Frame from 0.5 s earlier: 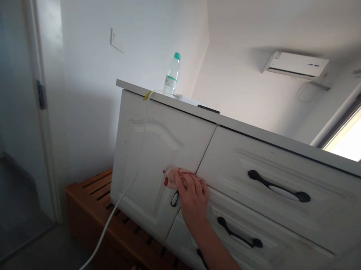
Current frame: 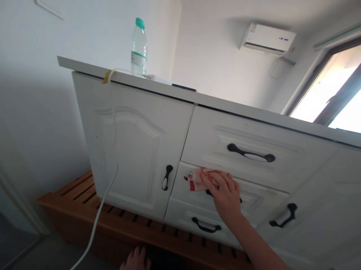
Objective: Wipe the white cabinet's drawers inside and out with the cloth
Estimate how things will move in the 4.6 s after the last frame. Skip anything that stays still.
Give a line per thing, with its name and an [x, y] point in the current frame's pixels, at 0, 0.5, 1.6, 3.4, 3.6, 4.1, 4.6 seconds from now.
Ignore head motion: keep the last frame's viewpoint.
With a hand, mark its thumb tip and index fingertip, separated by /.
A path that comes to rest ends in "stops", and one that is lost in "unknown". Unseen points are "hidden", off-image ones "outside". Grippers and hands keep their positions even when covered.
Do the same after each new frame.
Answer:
pink and red cloth: [200, 179] [177, 171] [271, 200] [174, 197] [196, 210] [246, 231] outside
right hand: [213, 185]/[203, 176] [187, 178]/[180, 168] [284, 208]/[276, 194] [180, 197]/[174, 192] [199, 212]/[192, 206] [262, 239]/[248, 224] outside

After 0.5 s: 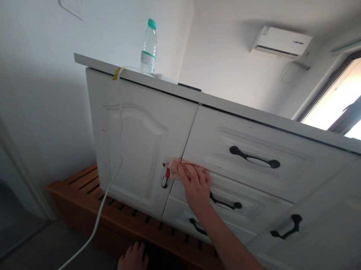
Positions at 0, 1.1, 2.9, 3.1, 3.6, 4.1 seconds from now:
pink and red cloth: [177, 170] [273, 208] [173, 196] [194, 211] [244, 239] outside
white drawer with black handle: [197, 226] [197, 226] [197, 226] [197, 226] [197, 226] [205, 227]
left hand: [141, 255]/[143, 245] [142, 255]/[141, 250] [145, 254]/[143, 252] [144, 255]/[141, 252] [146, 258]/[154, 242] [199, 245]/[207, 229]
right hand: [186, 177]/[180, 167] [286, 218]/[279, 203] [179, 196]/[173, 191] [196, 213]/[190, 206] [261, 249]/[246, 231] outside

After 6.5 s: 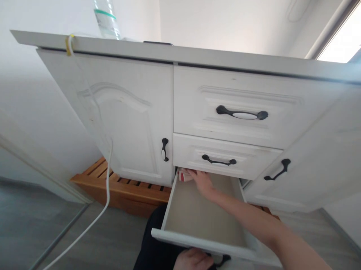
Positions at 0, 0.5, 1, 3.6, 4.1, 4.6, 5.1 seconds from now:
pink and red cloth: [186, 175] [206, 185] [227, 195] hidden [199, 228] [189, 177] [216, 184]
white drawer with black handle: [204, 221] [208, 222] [213, 224] hidden [206, 223] [212, 224] [217, 225]
right hand: [190, 177]/[185, 174] [194, 160]/[190, 158] [230, 192]/[225, 190] unknown

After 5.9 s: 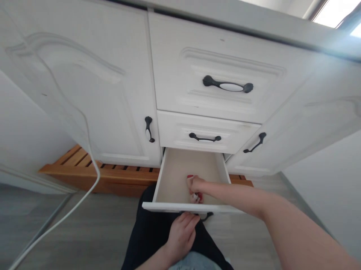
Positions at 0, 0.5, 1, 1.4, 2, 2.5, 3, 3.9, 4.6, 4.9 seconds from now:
pink and red cloth: [195, 192] [179, 187] [159, 180] [155, 178] [152, 216] [249, 217] [242, 203] [223, 159] [162, 153] [149, 156]
white drawer with black handle: [192, 190] [193, 189] [195, 192] [196, 190] [197, 188] [196, 190] [197, 173] [194, 160] stops
left hand: [192, 228]/[201, 218] [195, 228]/[201, 218] [196, 228]/[202, 216] [193, 231]/[202, 217] [190, 225]/[200, 217] [188, 227]/[200, 217] [189, 198]/[200, 184] [167, 196]/[175, 184] [158, 200]/[159, 191] [157, 200]/[158, 192]

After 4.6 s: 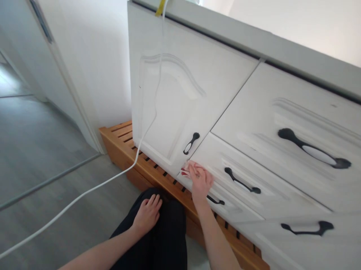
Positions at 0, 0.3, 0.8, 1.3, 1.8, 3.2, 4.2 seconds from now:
pink and red cloth: [188, 170] [176, 165] [217, 195] [239, 223] [184, 167] [194, 168] [176, 176]
right hand: [194, 174]/[191, 166] [177, 168]/[174, 161] [225, 202]/[217, 192] [249, 232]/[243, 216] [189, 175]/[185, 165] [197, 178]/[195, 169] [177, 179]/[176, 175]

